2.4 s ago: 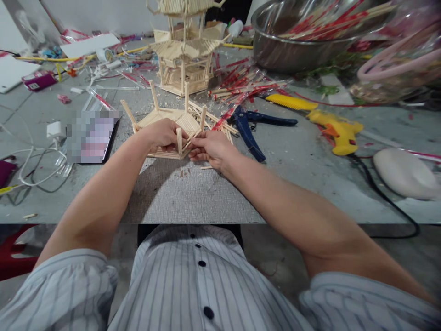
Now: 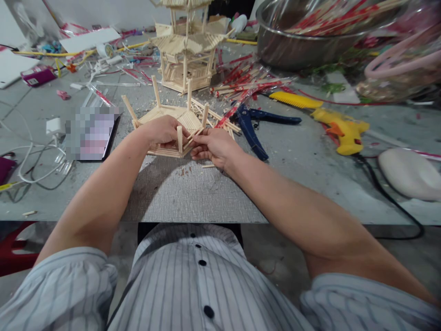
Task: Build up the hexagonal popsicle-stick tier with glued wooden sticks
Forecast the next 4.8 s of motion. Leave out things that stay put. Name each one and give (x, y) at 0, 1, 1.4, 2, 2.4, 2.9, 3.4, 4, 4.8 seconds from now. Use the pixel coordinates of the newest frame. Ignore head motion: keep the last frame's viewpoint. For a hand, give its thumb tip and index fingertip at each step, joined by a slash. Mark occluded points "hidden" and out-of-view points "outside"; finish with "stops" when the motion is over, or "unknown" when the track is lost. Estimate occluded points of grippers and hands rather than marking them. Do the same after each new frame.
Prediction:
right hand: (192, 138)/(193, 138) (200, 142)/(199, 139) (215, 141)/(212, 135) (228, 145)/(226, 148) (216, 134)/(221, 140) (192, 140)/(189, 144) (191, 140)/(190, 142) (190, 140)/(189, 140) (190, 134)/(192, 136)

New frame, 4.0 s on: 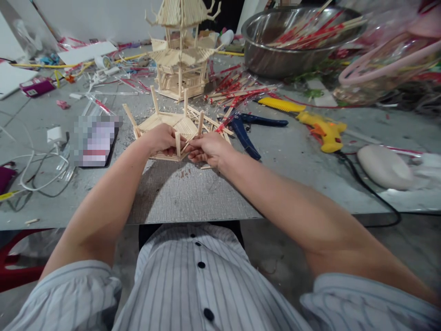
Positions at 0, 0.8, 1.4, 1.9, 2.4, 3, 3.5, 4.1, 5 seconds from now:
short wooden stick: (189, 144) (189, 138) (190, 133) (190, 137) stops
right hand: (188, 144)/(187, 144) (188, 138)/(190, 141) (188, 135)/(191, 136) (204, 128)/(202, 126) (201, 132)/(197, 129) (201, 134)/(196, 132) (202, 135)/(197, 132) (201, 136)/(196, 132) (206, 132)/(200, 131)

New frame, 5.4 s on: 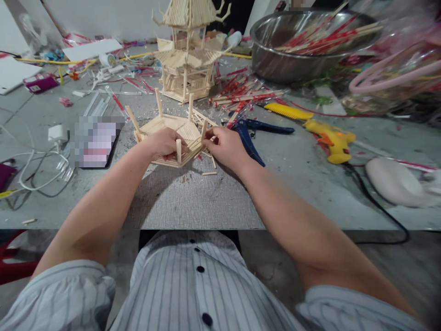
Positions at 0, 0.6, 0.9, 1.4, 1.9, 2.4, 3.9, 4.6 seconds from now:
short wooden stick: (193, 143) (194, 143) (194, 143) (194, 142) (194, 137) (197, 134) (196, 139) (196, 140)
left hand: (189, 153)/(186, 155) (189, 154)/(185, 154) (189, 153)/(186, 154) (188, 154)/(190, 152) (188, 147)/(190, 141) (193, 147)/(193, 145) (194, 151)/(191, 153) (195, 153)/(190, 155)
right hand: (205, 142)/(202, 138) (204, 142)/(201, 139) (204, 142)/(201, 139) (203, 144)/(201, 139) (206, 139)/(206, 139) (191, 138)/(195, 144) (188, 142)/(196, 145) (188, 143)/(197, 146)

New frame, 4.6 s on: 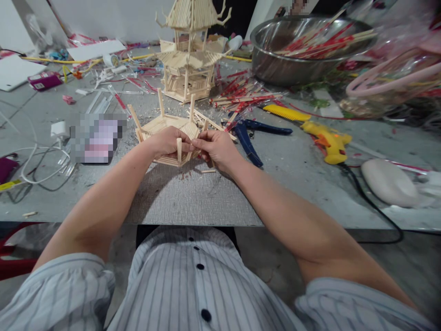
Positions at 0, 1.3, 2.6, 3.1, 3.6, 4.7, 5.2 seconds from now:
wooden stick pagoda model: (188, 54) (188, 54) (188, 54) (188, 54) (192, 58) (198, 54) (201, 57)

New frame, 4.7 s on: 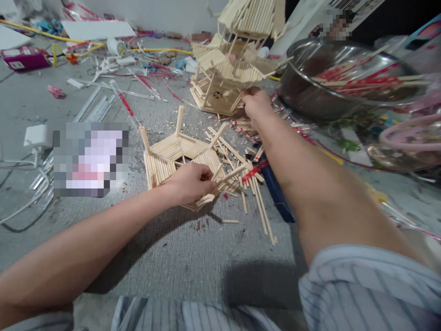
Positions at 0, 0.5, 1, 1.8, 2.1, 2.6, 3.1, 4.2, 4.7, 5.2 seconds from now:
short wooden stick: (216, 174) (217, 173) (217, 173) (216, 173) (217, 172) (217, 174) (219, 180) (214, 192) stops
left hand: (213, 186)/(206, 188) (214, 187)/(206, 189) (215, 187)/(208, 189) (216, 183)/(213, 188) (216, 181)/(211, 187) (214, 185)/(213, 190) (219, 188)/(215, 193) (218, 192)/(216, 196) (214, 189)/(212, 196) (216, 190)/(209, 198)
right hand: (241, 94)/(235, 96) (246, 86)/(246, 86) (246, 93)/(244, 93) (272, 90)/(274, 94) (292, 119)/(289, 125) (224, 180)/(220, 177) (228, 180)/(225, 178) (221, 183)/(223, 189) (219, 185)/(221, 189) (218, 187)/(219, 194)

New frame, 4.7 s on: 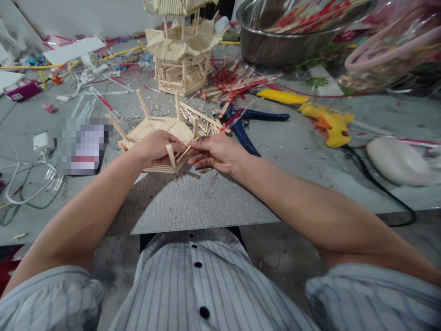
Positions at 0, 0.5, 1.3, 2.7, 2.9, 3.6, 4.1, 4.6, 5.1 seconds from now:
short wooden stick: (185, 153) (184, 153) (184, 154) (184, 152) (185, 146) (175, 123) (170, 122) stops
yellow hot glue gun: (331, 123) (331, 123) (331, 123) (331, 123) (331, 123) (331, 123) (331, 123) (331, 123) (320, 103)
left hand: (185, 150)/(184, 155) (186, 150)/(181, 156) (185, 150)/(180, 155) (191, 150)/(181, 151) (191, 151)/(182, 150) (179, 129)/(176, 134) (174, 129)/(171, 132) stops
right hand: (188, 145)/(188, 146) (188, 148)/(187, 151) (187, 147)/(186, 149) (186, 145)/(187, 146) (185, 143)/(190, 144) (222, 115)/(221, 115) (242, 118)/(237, 115) unknown

